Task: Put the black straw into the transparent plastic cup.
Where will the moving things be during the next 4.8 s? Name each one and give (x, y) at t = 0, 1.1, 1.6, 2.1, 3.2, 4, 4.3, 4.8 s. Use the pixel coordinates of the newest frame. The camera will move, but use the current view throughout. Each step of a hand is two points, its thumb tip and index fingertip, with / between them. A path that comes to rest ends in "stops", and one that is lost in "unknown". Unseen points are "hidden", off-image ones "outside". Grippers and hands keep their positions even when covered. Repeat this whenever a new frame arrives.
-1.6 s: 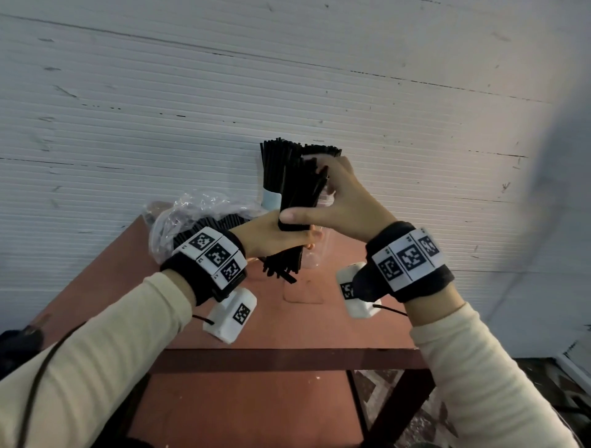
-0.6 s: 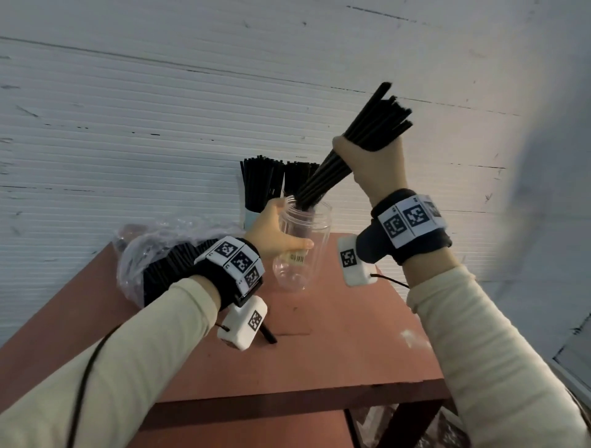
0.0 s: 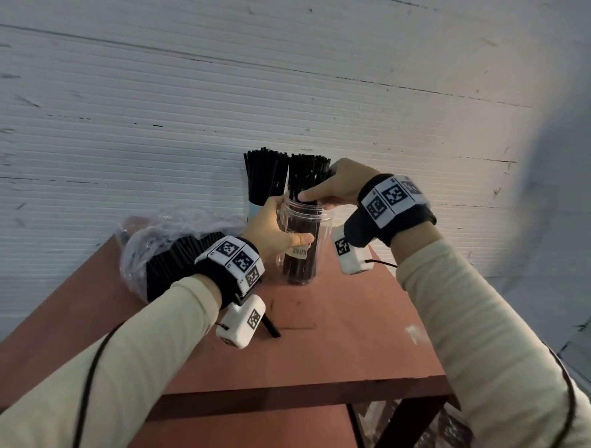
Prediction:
bundle of black straws: hidden hidden (188, 262) (188, 262) (280, 253) (284, 255) (285, 264) (297, 270)
single black straw: (269, 325) (229, 299) hidden hidden hidden hidden hidden hidden
clear plastic bag: (174, 249) (185, 260) (173, 248) (163, 258) (189, 257) stops
left hand: (312, 236)/(287, 199) (156, 252)/(179, 225) (152, 234)/(177, 203) (146, 247)/(174, 209) (267, 263)/(266, 247) (311, 270)/(309, 255) (315, 288)/(310, 286) (323, 303)/(307, 312)
right hand: (296, 198)/(314, 197) (238, 291)/(235, 281) (170, 264)/(177, 246) (190, 269)/(178, 258) (278, 275)/(250, 257) (264, 197)/(257, 179) (268, 219)/(263, 208) (274, 268)/(268, 246)

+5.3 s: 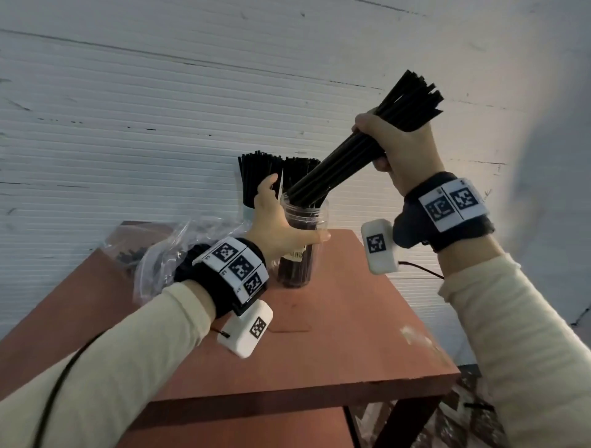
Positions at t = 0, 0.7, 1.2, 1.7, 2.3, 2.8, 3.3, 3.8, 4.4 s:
bundle of black straws: (365, 143) (310, 200) (299, 223) hidden hidden hidden hidden hidden hidden
bundle of black straws: hidden hidden hidden hidden hidden (176, 271) (182, 272) (188, 264) (249, 255)
clear plastic bag: (180, 254) (180, 254) (180, 254) (180, 254) (161, 273) (158, 262) (163, 259) (163, 262) (170, 254)
left hand: (330, 235)/(280, 179) (307, 237)/(284, 197) (309, 235)/(283, 193) (251, 223)/(255, 196) (143, 264)/(186, 235) (126, 253)/(158, 216) (127, 254)/(156, 214) (125, 257)/(155, 224) (230, 292)/(242, 249)
right hand: (356, 120)/(362, 128) (298, 176)/(312, 176) (295, 180)/(289, 170) (262, 207)/(260, 207) (186, 268)/(189, 266) (160, 283)/(161, 252) (179, 283)/(169, 273) (188, 276)/(171, 266) (250, 283)/(215, 269)

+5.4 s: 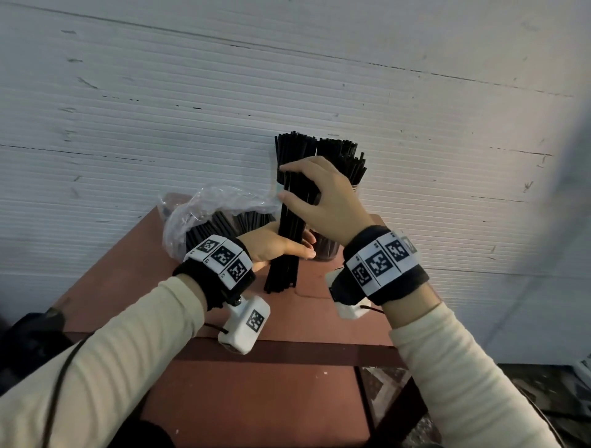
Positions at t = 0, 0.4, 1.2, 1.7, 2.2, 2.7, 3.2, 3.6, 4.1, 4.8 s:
bundle of black straws: (292, 226) (292, 228) (322, 244) (395, 120) (354, 147) (329, 195) (329, 195) hidden hidden hidden
left hand: (314, 255)/(314, 246) (320, 252)/(312, 260) (346, 271)/(333, 273) (354, 209)/(314, 165) (338, 211)/(321, 178) (340, 208)/(322, 178) (343, 208)/(320, 176) (305, 195)/(300, 166) (198, 216)/(208, 195) (179, 222)/(196, 182)
right hand: (283, 191)/(282, 169) (284, 191)/(280, 162) (302, 237)/(305, 233) (386, 98)/(389, 106) (338, 135)/(351, 139) (329, 146)/(335, 116) (326, 159)/(322, 141) (315, 147)/(312, 125) (213, 237)/(219, 227) (210, 261)/(194, 235)

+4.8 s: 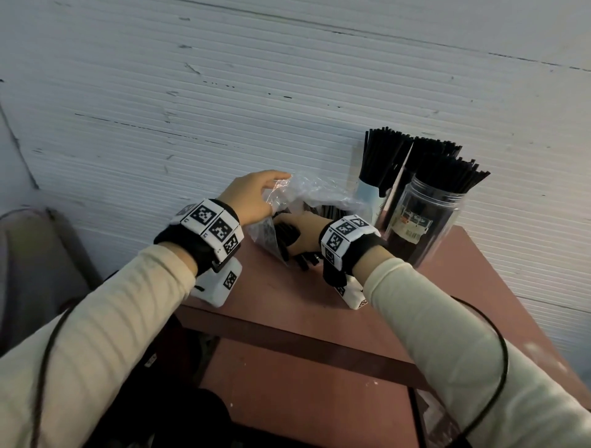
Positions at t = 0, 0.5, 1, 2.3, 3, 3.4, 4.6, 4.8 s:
bundle of black straws: (291, 236) (301, 227) (363, 241) (398, 240) (512, 166) (525, 117) (430, 198) (430, 198)
left hand: (267, 211)/(287, 173) (265, 217)/(284, 179) (345, 263)/(361, 212) (432, 263)/(414, 275) (478, 249)/(437, 191) (445, 220)/(415, 170) (445, 220)/(415, 182) (447, 221)/(416, 183)
right hand: (290, 254)/(275, 225) (311, 241)/(290, 224) (373, 261)/(342, 244) (406, 213)/(415, 170) (492, 159)/(500, 163) (525, 96)/(531, 105) (446, 147)/(450, 111) (445, 154)/(438, 138)

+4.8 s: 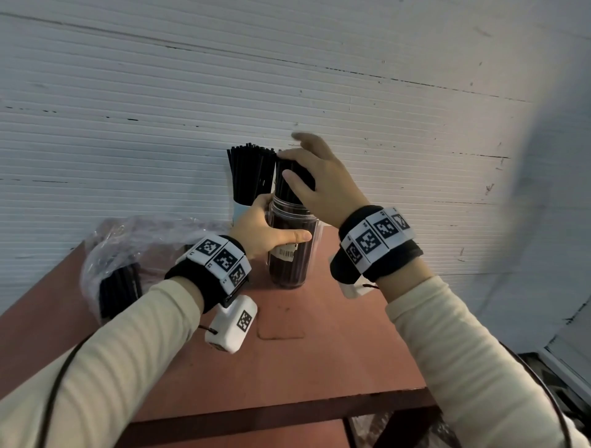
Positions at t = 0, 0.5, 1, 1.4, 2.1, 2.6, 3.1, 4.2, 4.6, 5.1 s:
bundle of black straws: (120, 291) (120, 291) (120, 291) (126, 298) (149, 275) (171, 266) (241, 227) (244, 242) (313, 199) (344, 127)
clear plastic bag: (143, 260) (143, 260) (154, 273) (150, 264) (141, 270) (137, 278) (138, 268) stops
left hand: (310, 234)/(282, 197) (289, 237)/(258, 187) (123, 241)/(145, 221) (93, 277)/(135, 230) (90, 275)/(127, 228) (119, 255)/(136, 227) (257, 258)/(238, 269) (282, 261)/(258, 291) (318, 286)/(311, 249) (310, 231)/(285, 187)
right hand: (289, 168)/(282, 152) (276, 173)/(276, 144) (167, 265)/(169, 265) (103, 301)/(118, 287) (146, 299)/(125, 282) (203, 281)/(176, 286) (217, 223)/(215, 195) (237, 195)/(268, 156) (281, 200)/(292, 209) (330, 109)/(338, 115)

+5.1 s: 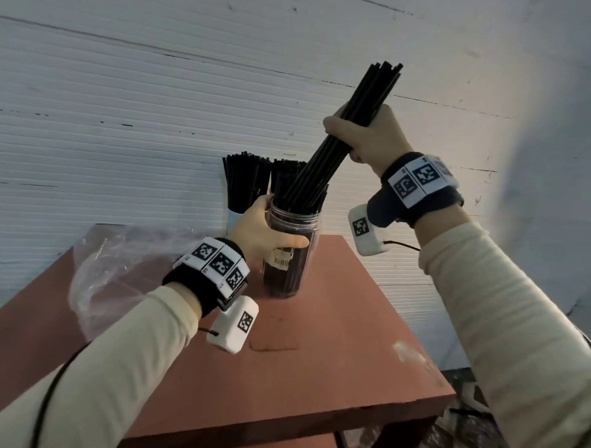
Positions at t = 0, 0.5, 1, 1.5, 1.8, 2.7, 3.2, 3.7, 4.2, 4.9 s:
bundle of black straws: (340, 140) (305, 174) (286, 220) hidden hidden hidden hidden hidden hidden hidden
bundle of black straws: (177, 282) (177, 282) (177, 282) (177, 282) (177, 282) (183, 278) (161, 278) (156, 284) (198, 277) (244, 257)
clear plastic bag: (134, 272) (134, 272) (134, 272) (134, 272) (134, 272) (127, 287) (128, 284) (134, 285) (108, 301) (108, 301)
left hand: (305, 241)/(280, 196) (305, 242)/(276, 198) (307, 243)/(280, 201) (274, 241)/(254, 185) (171, 219)/(187, 201) (124, 282)/(163, 226) (114, 273)/(147, 214) (116, 263)/(149, 216) (189, 297)/(198, 231) (289, 249)/(274, 267)
right hand: (327, 123)/(334, 129) (283, 173)/(301, 171) (280, 180)/(273, 169) (271, 182)/(273, 150) (215, 235)/(209, 236) (177, 282)/(195, 270) (179, 293)/(165, 281) (182, 284)/(160, 279) (220, 283)/(197, 273) (244, 176)/(232, 158)

